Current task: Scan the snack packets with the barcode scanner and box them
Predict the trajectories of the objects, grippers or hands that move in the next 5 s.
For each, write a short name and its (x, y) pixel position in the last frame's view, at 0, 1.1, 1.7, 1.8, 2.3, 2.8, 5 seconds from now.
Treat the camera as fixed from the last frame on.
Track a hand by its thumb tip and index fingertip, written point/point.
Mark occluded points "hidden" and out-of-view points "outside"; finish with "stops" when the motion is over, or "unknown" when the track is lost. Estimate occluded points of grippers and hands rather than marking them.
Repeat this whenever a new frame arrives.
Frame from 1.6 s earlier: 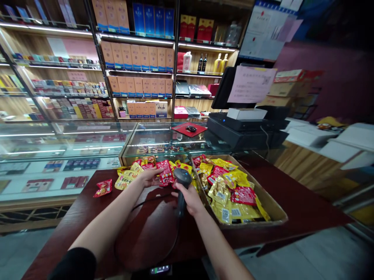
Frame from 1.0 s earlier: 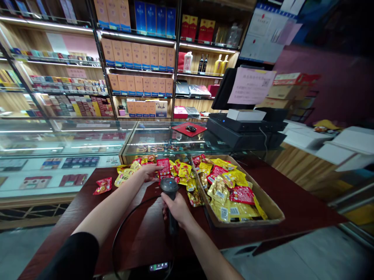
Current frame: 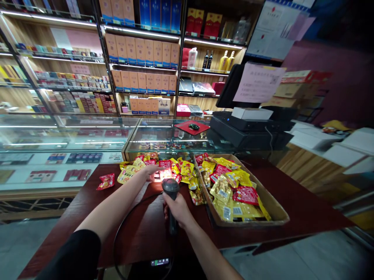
black handheld barcode scanner: (171, 198) (249, 175) (211, 169) (195, 175) (183, 185) (177, 188) (172, 190)
red snack packet: hidden hidden (173, 179) (173, 179) (172, 178) (164, 184) (163, 162)
right hand: (163, 192)/(165, 199) (244, 162)/(243, 164) (207, 162)/(205, 161) (189, 170)/(189, 170) (178, 178)/(179, 178) (171, 181)/(171, 181) (162, 183)/(165, 185)

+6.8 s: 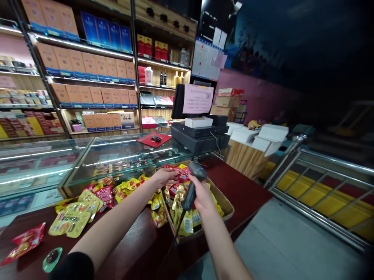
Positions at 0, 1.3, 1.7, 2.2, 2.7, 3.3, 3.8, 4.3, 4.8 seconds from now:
black handheld barcode scanner: (193, 183) (144, 198) (137, 210) (135, 202) (133, 194) (127, 205) (119, 237) (117, 236) (127, 221)
red snack packet: (174, 173) (186, 174) stops
yellow snack packet: hidden (138, 195) (121, 203) (118, 204) (119, 206) (113, 196) (114, 190) (117, 190) (118, 191)
left hand: (180, 173)/(178, 172) (138, 197)/(141, 191) (115, 206)/(108, 207) (102, 208)/(104, 214) (107, 217)/(113, 211) (114, 204)/(110, 204) (118, 197)/(115, 195) stops
right hand: (188, 175)/(190, 175) (137, 192)/(139, 192) (127, 207)/(131, 204) (124, 201)/(131, 198) (122, 200)/(127, 193) (111, 205)/(120, 201) (100, 234)/(111, 232) (100, 237)/(110, 237) (115, 222)/(119, 218)

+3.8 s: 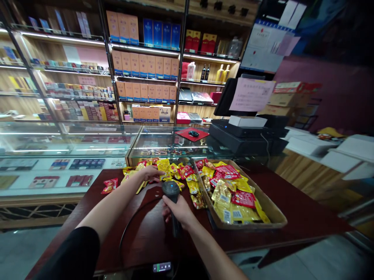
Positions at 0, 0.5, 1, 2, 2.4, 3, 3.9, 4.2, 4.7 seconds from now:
black handheld barcode scanner: (172, 201) (171, 201) (177, 193) (239, 174) (196, 177) (183, 184) stops
yellow snack packet: (164, 169) (165, 169) (167, 170) (217, 168) stops
yellow snack packet: hidden hidden hidden (175, 185) (175, 185) (171, 184) (168, 183) (167, 187) (164, 183)
left hand: (167, 175)/(164, 173) (167, 175)/(165, 173) (169, 175)/(167, 174) (215, 163)/(212, 163) (179, 167)/(178, 166) (169, 183)/(162, 179) (167, 184)/(165, 183) (165, 187)/(166, 187) (165, 183)/(165, 182)
right hand: (162, 194)/(165, 197) (161, 196)/(165, 200) (170, 191)/(171, 189) (233, 168)/(232, 168) (190, 172)/(189, 171) (177, 182)/(177, 182) (171, 181)/(170, 178) (174, 177)/(176, 176) (173, 178)/(174, 177)

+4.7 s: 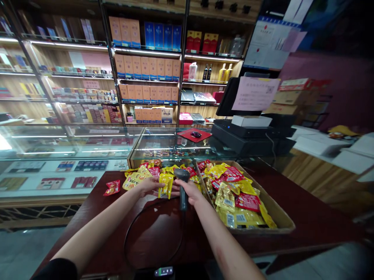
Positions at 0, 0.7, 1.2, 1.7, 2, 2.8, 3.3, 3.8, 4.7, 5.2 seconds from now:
black handheld barcode scanner: (182, 184) (178, 202) (177, 205) (176, 204) (191, 186) (271, 190) (202, 174) (174, 181) (184, 197) (185, 198)
yellow snack packet: (165, 185) (168, 178) (168, 178) (168, 178) (174, 177) (227, 189) (269, 199) stops
yellow snack packet: hidden hidden hidden hidden hidden hidden (169, 176) (165, 175) (164, 191) (171, 191)
left hand: (167, 186)/(166, 184) (172, 181)/(165, 181) (171, 181)/(166, 181) (171, 182)/(165, 181) (179, 179)/(175, 178) (243, 176)/(239, 173) (175, 167)/(174, 165) (165, 181)/(168, 175) (159, 187)/(159, 192) (168, 179)/(168, 178)
right hand: (174, 180)/(175, 179) (167, 196)/(170, 198) (167, 198)/(169, 201) (166, 198)/(168, 200) (183, 183)/(184, 182) (262, 179)/(262, 178) (194, 168)/(195, 168) (168, 177)/(169, 177) (178, 191)/(178, 191) (179, 196)/(179, 190)

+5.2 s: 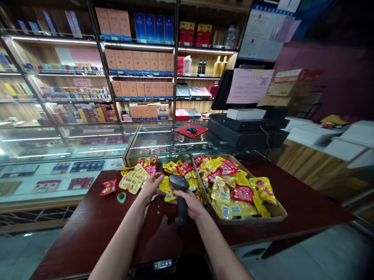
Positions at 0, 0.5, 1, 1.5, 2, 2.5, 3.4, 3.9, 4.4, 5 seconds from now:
black handheld barcode scanner: (181, 194) (183, 191) (173, 202) (172, 202) (172, 201) (172, 201) (254, 173) (224, 166) (165, 172) (169, 180)
yellow snack packet: (167, 187) (166, 176) (161, 173) (161, 173) (162, 173) (163, 173) (233, 163) (225, 169) (217, 174) (217, 174)
red snack packet: (150, 170) (150, 170) (150, 170) (150, 170) (150, 170) (150, 170) (150, 170) (150, 170) (151, 173) (161, 179)
left hand: (164, 176)/(164, 175) (166, 176)/(164, 176) (164, 173)/(159, 174) (164, 173)/(160, 174) (164, 173)/(160, 174) (165, 173)/(161, 173) (235, 165)/(229, 163) (183, 156)/(181, 154) (148, 174)/(150, 168) (154, 182)/(157, 177)
right hand: (175, 191)/(174, 186) (175, 188)/(176, 185) (163, 198)/(166, 200) (162, 198)/(165, 202) (162, 196)/(165, 199) (162, 196)/(165, 198) (247, 167)/(247, 166) (217, 160)/(217, 159) (160, 171)/(160, 170) (164, 176)/(165, 176)

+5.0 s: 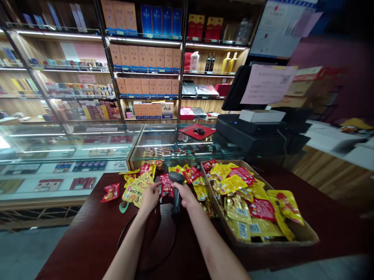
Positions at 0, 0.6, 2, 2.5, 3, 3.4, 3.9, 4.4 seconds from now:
black handheld barcode scanner: (176, 188) (187, 195) (179, 213) (179, 212) (217, 195) (279, 188) (248, 182) (177, 193)
red snack packet: (167, 186) (172, 186) (172, 180) (171, 180) (199, 179) (254, 173) (249, 175) (243, 178)
pale gold snack packet: (134, 193) (134, 193) (134, 193) (134, 193) (134, 193) (134, 193) (134, 193) (144, 197)
left hand: (160, 189)/(162, 183) (171, 187)/(169, 187) (174, 184)/(169, 182) (174, 184)/(169, 182) (201, 183)/(196, 183) (255, 175)/(246, 174) (220, 170)/(217, 168) (157, 184)/(156, 180)
right hand: (171, 184)/(171, 183) (181, 193)/(180, 188) (167, 206)/(171, 208) (169, 205)/(171, 207) (209, 188)/(209, 183) (271, 177)/(267, 176) (242, 173)/(237, 170) (169, 189)/(170, 185)

